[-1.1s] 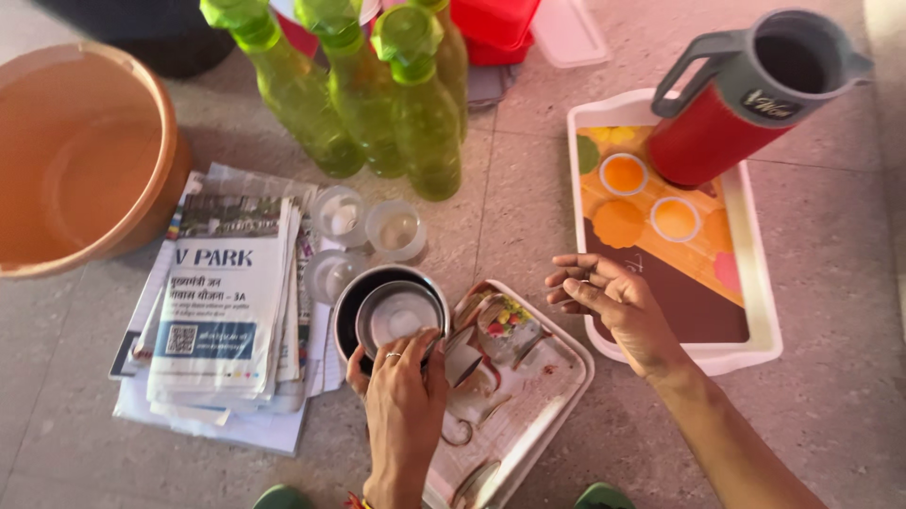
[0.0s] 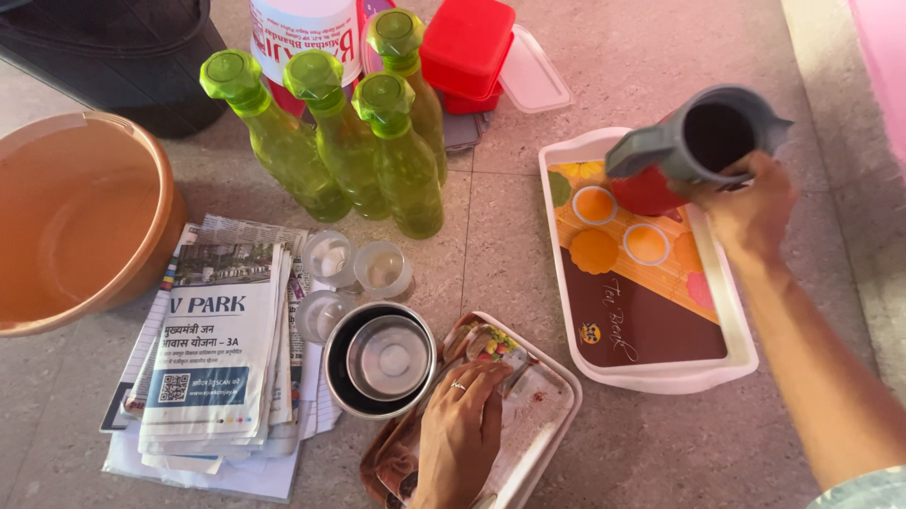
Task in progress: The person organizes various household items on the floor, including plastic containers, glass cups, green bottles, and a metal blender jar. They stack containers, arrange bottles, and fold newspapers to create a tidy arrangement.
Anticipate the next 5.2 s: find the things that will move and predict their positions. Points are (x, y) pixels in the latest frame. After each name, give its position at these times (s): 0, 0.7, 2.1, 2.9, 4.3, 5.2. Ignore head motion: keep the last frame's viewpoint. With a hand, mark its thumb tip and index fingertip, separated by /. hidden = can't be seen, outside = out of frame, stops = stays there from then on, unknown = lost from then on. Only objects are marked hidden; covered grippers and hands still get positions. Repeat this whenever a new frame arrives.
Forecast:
red jug with grey top and handle: (691, 153) (577, 233) (488, 285) (463, 269) stops
white tray with orange and brown tea print: (644, 262) (644, 262) (644, 262) (634, 252) (729, 272) (725, 415)
left hand: (496, 388)/(503, 370) (515, 409)/(515, 369) (472, 438)/(447, 396) (525, 413)/(503, 373) (621, 409)/(631, 340) (561, 420)/(554, 316)
right hand: (677, 184)/(717, 183) (592, 289)/(621, 262) (552, 320)/(531, 296) (678, 273)/(706, 246) (854, 357)/(861, 363) outside

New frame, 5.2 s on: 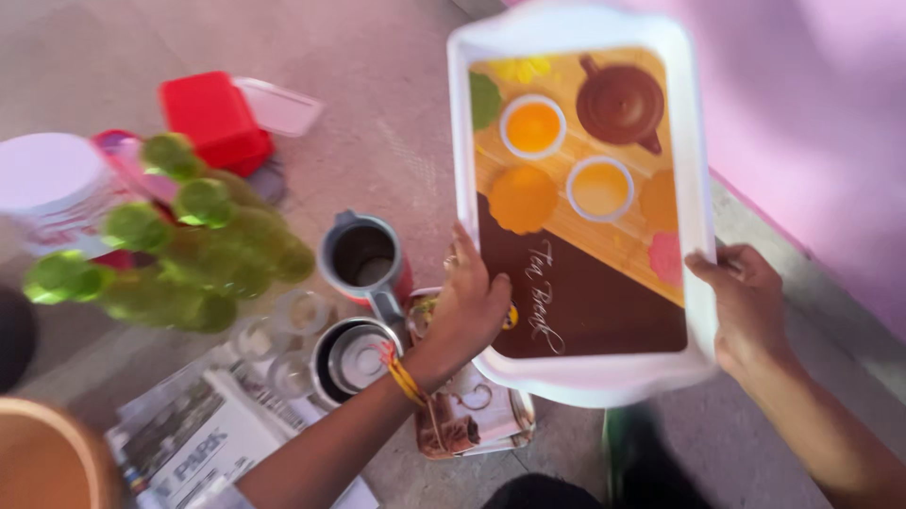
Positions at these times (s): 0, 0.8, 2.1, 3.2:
white tray with orange and brown tea print: (580, 205) (558, 268) outside outside
small floral teacup-print tray: (470, 385) (470, 385) hidden (531, 330)
left hand: (502, 284)/(451, 233) (460, 375)/(413, 309) outside outside
right hand: (694, 260)/(705, 262) (677, 269)/(681, 267) (582, 456)/(564, 462) (587, 334)/(586, 327)

